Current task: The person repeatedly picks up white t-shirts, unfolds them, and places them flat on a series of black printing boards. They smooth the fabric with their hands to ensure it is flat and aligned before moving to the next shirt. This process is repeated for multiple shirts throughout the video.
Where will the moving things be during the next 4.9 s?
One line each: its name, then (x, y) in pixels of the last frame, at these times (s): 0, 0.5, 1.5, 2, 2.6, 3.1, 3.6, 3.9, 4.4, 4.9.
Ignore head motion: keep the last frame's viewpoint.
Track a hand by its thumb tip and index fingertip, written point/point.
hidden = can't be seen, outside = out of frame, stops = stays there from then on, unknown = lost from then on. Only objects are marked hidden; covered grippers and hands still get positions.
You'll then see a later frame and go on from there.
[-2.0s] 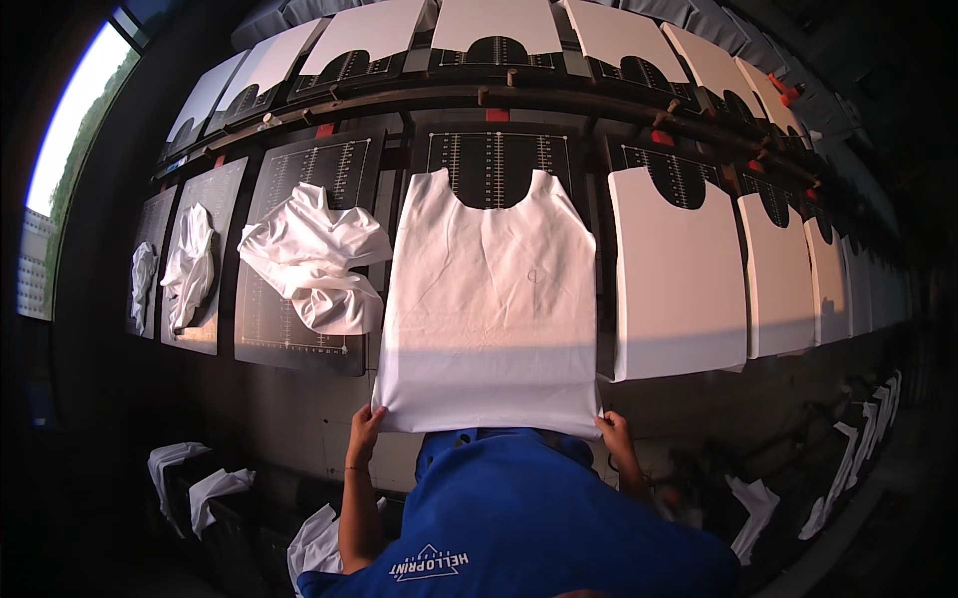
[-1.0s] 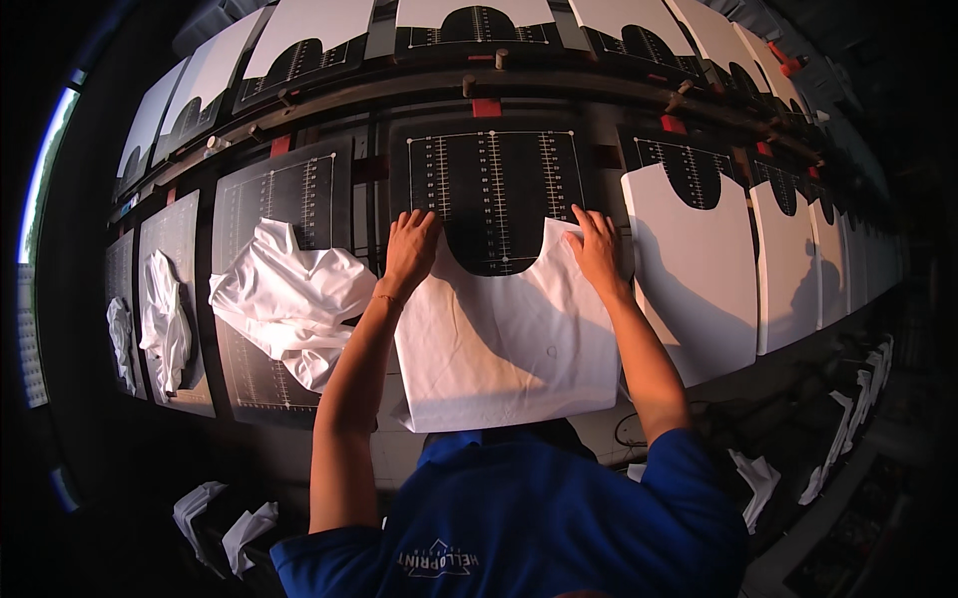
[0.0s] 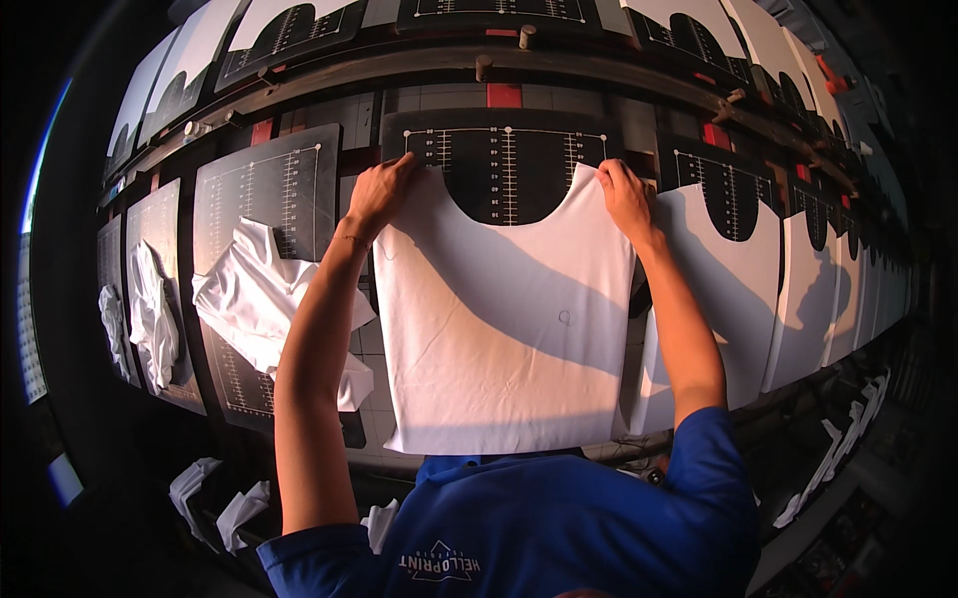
white t-shirt: (503, 326) (506, 333) (505, 330) (506, 328) (502, 342) (504, 339) (506, 334) (513, 338) (499, 351) (447, 377)
left hand: (421, 170)/(409, 169) (381, 188)/(362, 175) (381, 372)/(415, 367) (385, 382)/(416, 375) (386, 381)/(416, 377) (404, 465)/(417, 470) (408, 467)/(421, 472) (386, 450)/(394, 456) (382, 404)/(383, 405) (282, 387)/(277, 375)
right hand: (601, 172)/(606, 172) (628, 211)/(640, 204) (622, 372)/(603, 367) (619, 376)/(603, 370) (541, 294)/(548, 253) (416, 228)/(411, 178) (518, 399)/(491, 365) (570, 245)/(576, 200) (450, 419)/(444, 375) (359, 270)/(388, 240)

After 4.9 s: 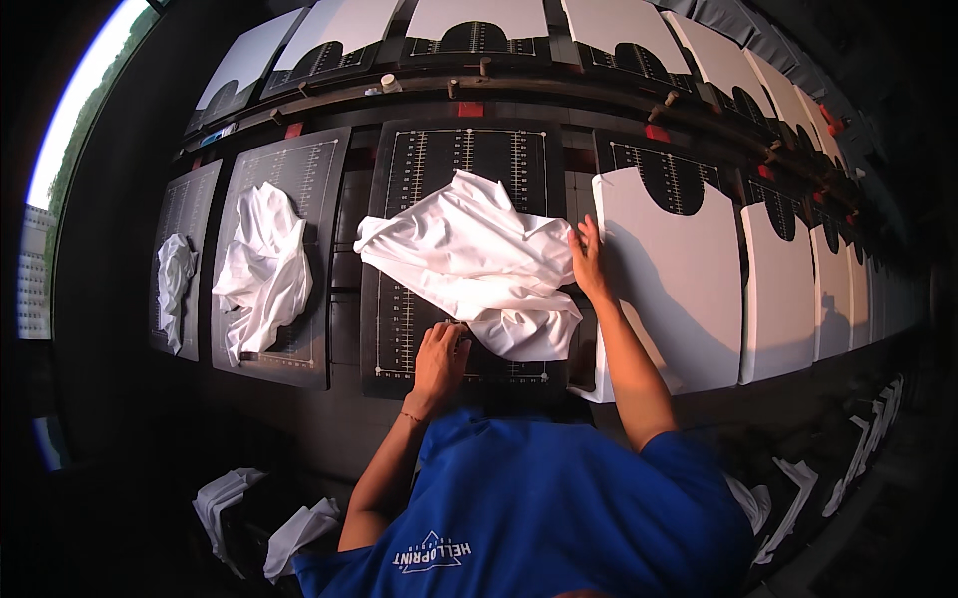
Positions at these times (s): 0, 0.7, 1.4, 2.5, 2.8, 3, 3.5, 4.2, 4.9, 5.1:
white t-shirt: (479, 266) (480, 291) (610, 291) (497, 288) (486, 298) (487, 343) (433, 257) (463, 256) (466, 299) (466, 318)
left hand: (467, 344)/(464, 331) (456, 300)/(451, 271) (430, 301)/(437, 302) (416, 364)/(411, 364) (354, 343)/(361, 349) (328, 394)/(336, 397) (209, 128)/(233, 130) (334, 344)/(339, 360) (351, 394)/(358, 403) (355, 415)/(359, 424)
right hand: (566, 237)/(582, 219) (474, 299)/(485, 258) unknown

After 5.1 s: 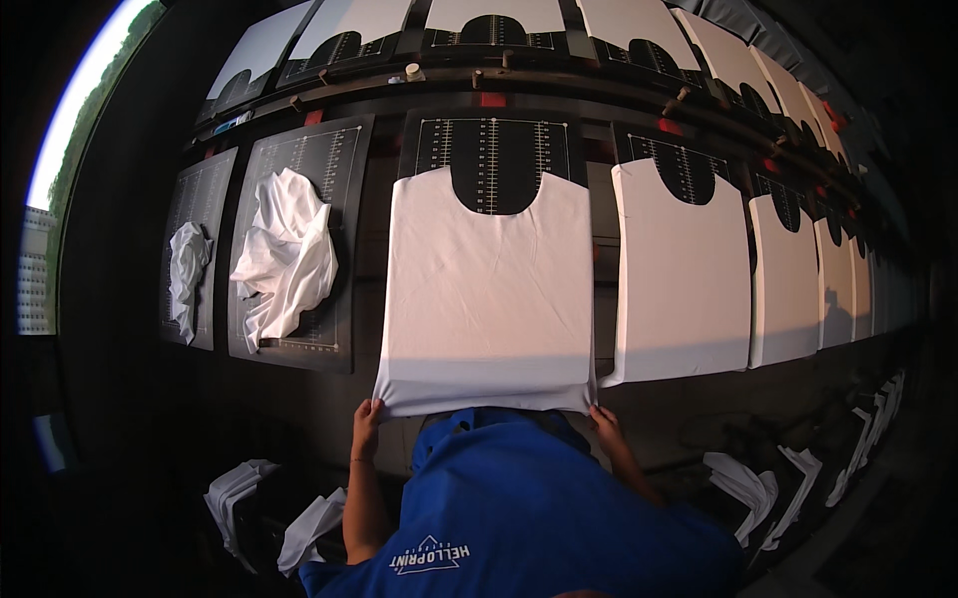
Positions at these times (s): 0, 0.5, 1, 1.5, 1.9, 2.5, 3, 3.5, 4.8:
white t-shirt: (489, 302) (476, 269) (477, 242) (478, 211) (478, 213) (482, 235) (488, 265) (487, 269) (486, 241)
left hand: (380, 399)/(384, 409) (429, 241)/(428, 222) (431, 183)/(431, 179) (427, 151)/(421, 151) (422, 150)/(419, 149) (391, 208)/(388, 204) (383, 323)/(412, 327) (383, 334)/(411, 336) (422, 451)/(430, 457)
right hand: (593, 404)/(589, 408) (574, 238)/(582, 214) (567, 184)/(570, 185) (558, 148)/(561, 149) (558, 146)/(562, 149) (606, 222)/(605, 226) (602, 331)/(588, 335) (600, 353)/(586, 351) (451, 396)/(421, 365)

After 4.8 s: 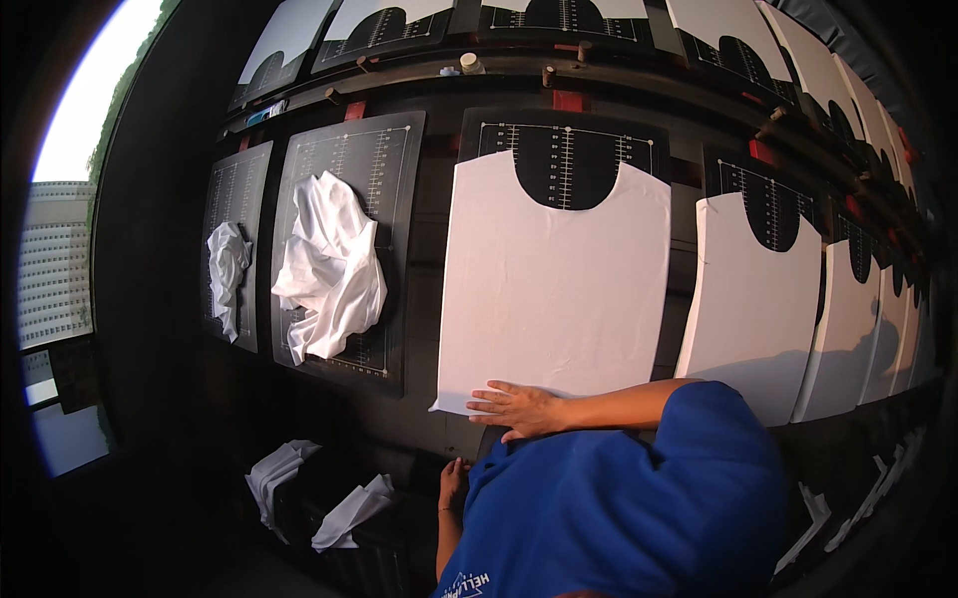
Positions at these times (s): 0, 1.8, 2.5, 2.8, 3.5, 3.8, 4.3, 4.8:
white t-shirt: (329, 266) (211, 322) (267, 216) (132, 210) (346, 284) (366, 276) (341, 294) (343, 296)
left hand: (461, 457)/(467, 462) (190, 349)/(171, 311) (149, 198)/(152, 193) (78, 293)/(81, 277) (269, 345)/(283, 327) (294, 333)/(302, 340) (280, 337)/(284, 334) (306, 191)/(307, 188)
right hand: (497, 428)/(470, 395) (173, 356)/(186, 353) (275, 42)/(322, 36) (114, 362)/(131, 300) (447, 354)/(464, 345) (458, 371)/(458, 372) (445, 351)/(455, 355) (399, 185)/(404, 180)

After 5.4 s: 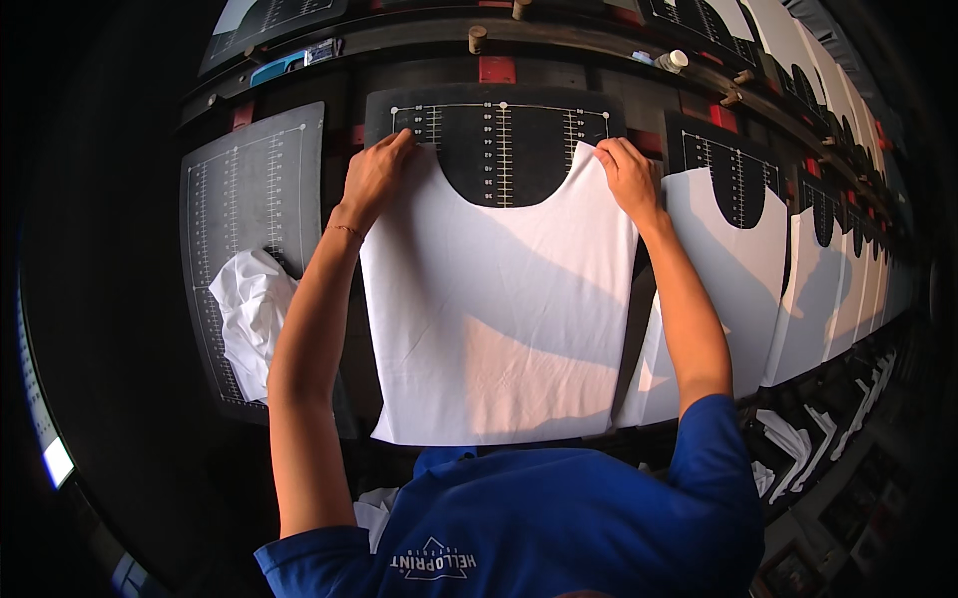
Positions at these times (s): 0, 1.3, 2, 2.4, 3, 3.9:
white t-shirt: (498, 314) (497, 307) (502, 329) (493, 319) (502, 312) (494, 334)
left hand: (408, 151)/(406, 147) (373, 374)/(404, 369) (374, 362)/(413, 354) (368, 325)/(403, 317) (394, 439)/(403, 442) (365, 462)/(369, 463)
right hand: (599, 150)/(604, 150) (612, 384)/(594, 377) (569, 205)/(595, 167) (445, 308)/(435, 258) (391, 163)/(403, 106) (556, 288)/(558, 237)

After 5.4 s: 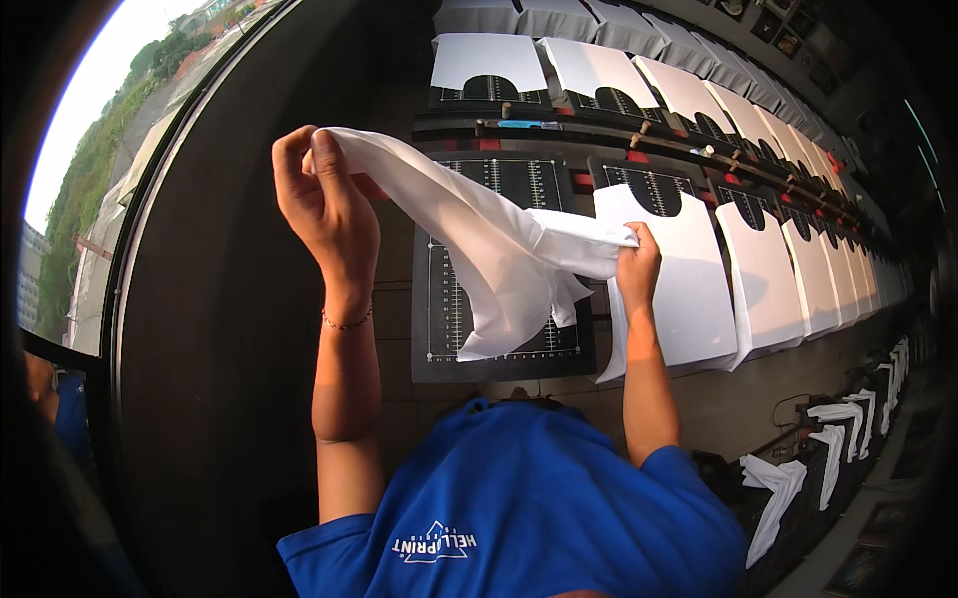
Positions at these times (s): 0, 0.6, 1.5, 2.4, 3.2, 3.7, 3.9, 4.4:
white t-shirt: (494, 247) (480, 200) (533, 288) (495, 298) (500, 338) (498, 318) (496, 318) (498, 306)
left hand: (322, 133)/(338, 128) (194, 69)/(213, 60) (625, 392)/(638, 396) (376, 361)/(381, 365) (404, 432)/(399, 430) (439, 247)/(441, 241) (444, 230)/(439, 217) (441, 210)/(433, 212)
right hand: (627, 235)/(622, 233) (648, 149)/(640, 151) (626, 164)/(613, 171) (586, 330)/(587, 339) (612, 410)/(617, 418) (559, 224)/(560, 209) (553, 222)/(555, 218) (556, 206)/(561, 206)

